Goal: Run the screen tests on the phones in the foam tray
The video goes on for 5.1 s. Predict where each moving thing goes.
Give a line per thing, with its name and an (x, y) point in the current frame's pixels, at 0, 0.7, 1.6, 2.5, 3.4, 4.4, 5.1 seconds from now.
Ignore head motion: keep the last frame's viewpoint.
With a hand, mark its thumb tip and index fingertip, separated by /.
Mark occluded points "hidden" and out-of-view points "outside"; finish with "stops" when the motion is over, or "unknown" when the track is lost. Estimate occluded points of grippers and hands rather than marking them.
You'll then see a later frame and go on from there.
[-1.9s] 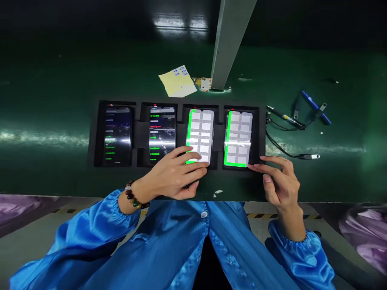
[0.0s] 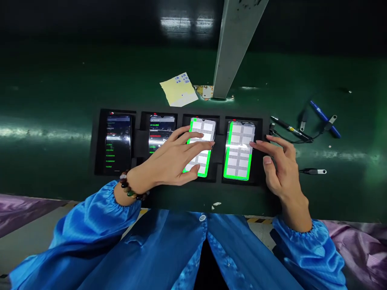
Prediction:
left hand: (198, 164)/(214, 147) (202, 148)/(214, 130) (184, 135)/(190, 127) (194, 148)/(201, 139) (188, 184)/(201, 179) (197, 182)/(208, 174) (182, 174)/(190, 169)
right hand: (264, 158)/(255, 143) (262, 142)/(256, 125) (240, 138)/(232, 124) (252, 149)/(242, 139) (251, 182)/(237, 172) (260, 181)/(248, 170) (253, 177)/(239, 168)

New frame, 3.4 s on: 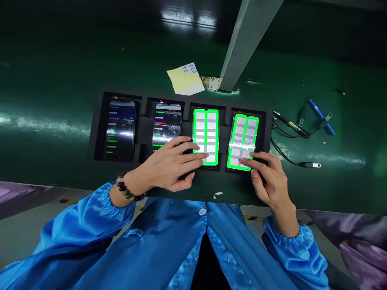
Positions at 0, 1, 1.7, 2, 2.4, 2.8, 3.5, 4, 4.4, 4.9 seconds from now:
left hand: (192, 172)/(205, 167) (201, 170)/(212, 162) (187, 160)/(196, 155) (186, 156)/(193, 152) (189, 155)/(201, 150) (203, 155)/(214, 146) (206, 152)/(215, 141) (211, 150)/(220, 138) (194, 132)/(199, 126) (199, 137)/(206, 128)
right hand: (253, 171)/(241, 161) (261, 171)/(251, 160) (256, 167)/(243, 158) (259, 163)/(247, 153) (269, 162)/(260, 150) (250, 156)/(241, 142) (248, 149)/(237, 135) (266, 141)/(256, 129) (264, 134)/(251, 127) (270, 134)/(261, 121)

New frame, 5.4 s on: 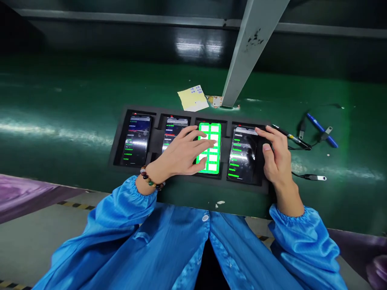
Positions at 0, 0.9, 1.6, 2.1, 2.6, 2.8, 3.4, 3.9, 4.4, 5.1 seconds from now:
left hand: (205, 157)/(216, 147) (172, 145)/(177, 139) (132, 138)/(135, 132) (161, 154)/(165, 144) (172, 158)/(180, 144) (159, 154)/(167, 143) (126, 141)/(125, 125) (128, 142)/(125, 128) (207, 162)/(213, 144) (206, 161)/(212, 145)
right hand: (265, 146)/(257, 132) (264, 146)/(258, 132) (261, 153)/(249, 145) (257, 157)/(248, 146) (248, 165)/(239, 154) (225, 165)/(215, 155) (256, 163)/(246, 153) (229, 164)/(220, 153) (249, 160)/(246, 147) (251, 160)/(247, 147)

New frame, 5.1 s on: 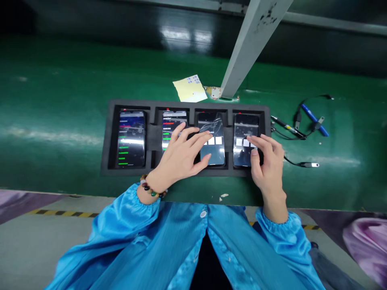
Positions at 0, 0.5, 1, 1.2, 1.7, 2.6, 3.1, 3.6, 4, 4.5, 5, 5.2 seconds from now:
left hand: (208, 155)/(214, 138) (208, 154)/(214, 137) (208, 155)/(214, 139) (209, 158)/(218, 144) (117, 138)/(100, 120) (137, 147)/(131, 130) (161, 163)/(165, 154) (170, 168)/(177, 157) (174, 163)/(175, 141) (181, 161)/(179, 136) stops
right hand: (253, 151)/(249, 139) (253, 151)/(249, 138) (254, 151)/(249, 139) (257, 152)/(252, 139) (264, 147)/(262, 132) (222, 149)/(215, 132) (224, 148)/(219, 129) (225, 151)/(216, 140) (221, 148)/(218, 129) stops

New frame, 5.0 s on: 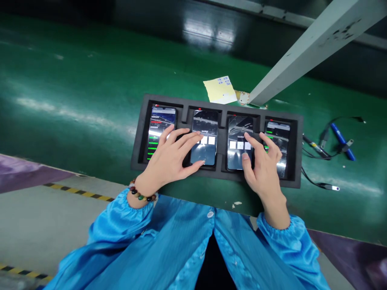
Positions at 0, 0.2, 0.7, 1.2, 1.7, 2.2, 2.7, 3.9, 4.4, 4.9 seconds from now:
left hand: (202, 161)/(205, 137) (202, 161)/(204, 137) (202, 161)/(205, 137) (202, 161)/(205, 137) (214, 163)/(215, 141) (148, 137)/(141, 119) (147, 153)/(147, 138) (155, 152)/(159, 138) (154, 150)/(159, 138) (154, 149)/(159, 137)
right hand: (245, 155)/(245, 136) (245, 155)/(245, 135) (245, 155)/(245, 135) (245, 155)/(245, 135) (256, 157)/(250, 145) (261, 155)/(255, 145) (237, 157)/(230, 147) (242, 157)/(235, 148) stops

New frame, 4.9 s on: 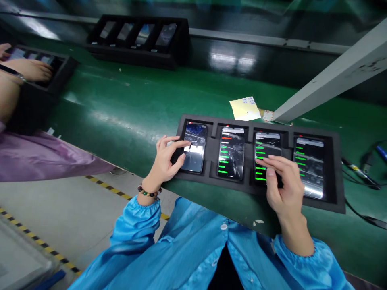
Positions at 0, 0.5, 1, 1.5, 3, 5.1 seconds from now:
black foam tray of phones with dark screens: (139, 38) (139, 38) (139, 38) (139, 38) (162, 41) (225, 57)
left hand: (185, 155)/(189, 145) (185, 155)/(189, 145) (186, 158)/(193, 150) (185, 153)/(190, 144) (172, 44)/(177, 64) unknown
right hand: (267, 171)/(261, 161) (267, 171)/(261, 161) (267, 171)/(260, 161) (332, 174)/(315, 163) (340, 173)/(322, 162) (343, 187)/(340, 175)

